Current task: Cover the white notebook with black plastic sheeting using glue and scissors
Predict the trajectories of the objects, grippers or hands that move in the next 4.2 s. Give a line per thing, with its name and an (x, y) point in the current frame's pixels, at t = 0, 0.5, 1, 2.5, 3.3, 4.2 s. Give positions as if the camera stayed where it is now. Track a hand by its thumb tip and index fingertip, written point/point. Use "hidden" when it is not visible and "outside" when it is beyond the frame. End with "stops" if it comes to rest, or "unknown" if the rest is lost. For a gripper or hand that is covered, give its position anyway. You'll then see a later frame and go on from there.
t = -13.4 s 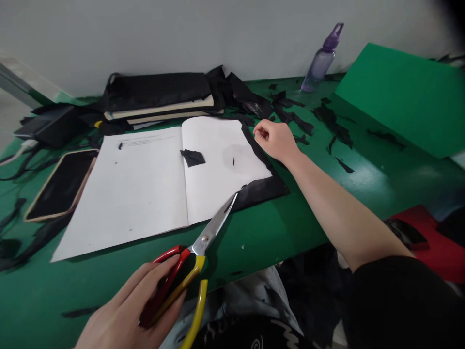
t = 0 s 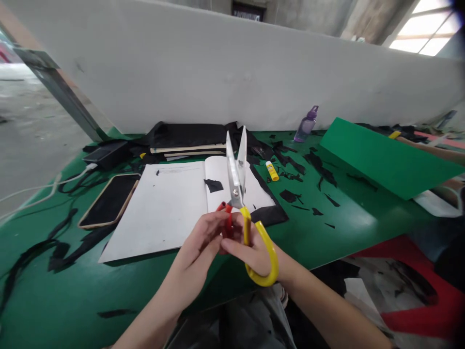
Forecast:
scissors with red and yellow handles: (238, 203) (315, 179) (312, 196) (300, 202) stops
left hand: (222, 233)/(226, 216) (203, 258)/(212, 236) (232, 222)/(235, 220) (263, 204)/(260, 209) (262, 202)/(259, 209) (290, 237)/(284, 231)
right hand: (222, 246)/(218, 225) (303, 195)/(310, 184) (316, 207)/(312, 193) (312, 210)/(302, 198) stops

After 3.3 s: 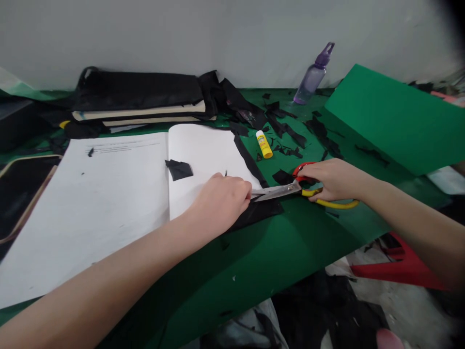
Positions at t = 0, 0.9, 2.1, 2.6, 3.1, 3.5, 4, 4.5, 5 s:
scissors with red and yellow handles: (296, 187) (297, 188) (308, 156) (319, 174) (307, 184) (300, 187) (294, 185) stops
left hand: (246, 194)/(243, 204) (285, 247)/(277, 235) (296, 266)/(291, 225) (251, 198)/(246, 201) (249, 198)/(250, 203) (249, 198)/(248, 204) (250, 198)/(249, 204) (248, 197)/(247, 205) (273, 222)/(266, 222)
right hand: (309, 197)/(299, 183) (309, 196)/(301, 184) (301, 180)/(308, 157) (322, 191)/(320, 169) (320, 201)/(307, 175) (313, 202)/(300, 179) (308, 199)/(294, 178) (308, 197)/(297, 180) (307, 196)/(300, 182)

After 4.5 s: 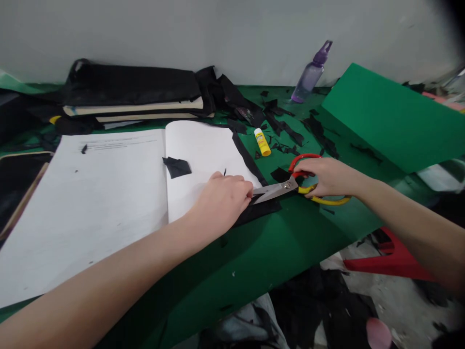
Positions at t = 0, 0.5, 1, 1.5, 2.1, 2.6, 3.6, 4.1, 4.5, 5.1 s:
scissors with red and yellow handles: (292, 183) (292, 184) (292, 185) (292, 184) (293, 184) (289, 184) (285, 186) (285, 185) (285, 184) (285, 164)
left hand: (248, 195)/(246, 202) (272, 219)/(265, 218) (289, 254)/(282, 219) stops
right hand: (305, 195)/(295, 178) (305, 193)/(297, 180) (304, 195)/(297, 180) (306, 191)/(298, 180) (300, 198)/(296, 177) (296, 199)/(292, 178) (295, 190)/(291, 177) (295, 187)/(294, 177) (295, 185)/(297, 177) (283, 178)/(290, 164)

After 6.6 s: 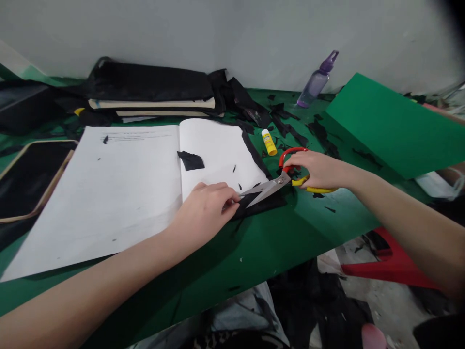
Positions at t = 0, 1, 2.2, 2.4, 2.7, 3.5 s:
scissors with red and yellow handles: (285, 178) (273, 178) (275, 180) stops
left hand: (235, 202)/(237, 206) (234, 201)/(236, 205) (270, 268)/(267, 226) stops
right hand: (300, 185)/(285, 173) (289, 183)/(273, 174) (287, 184)/(277, 177) (288, 184)/(278, 178) stops

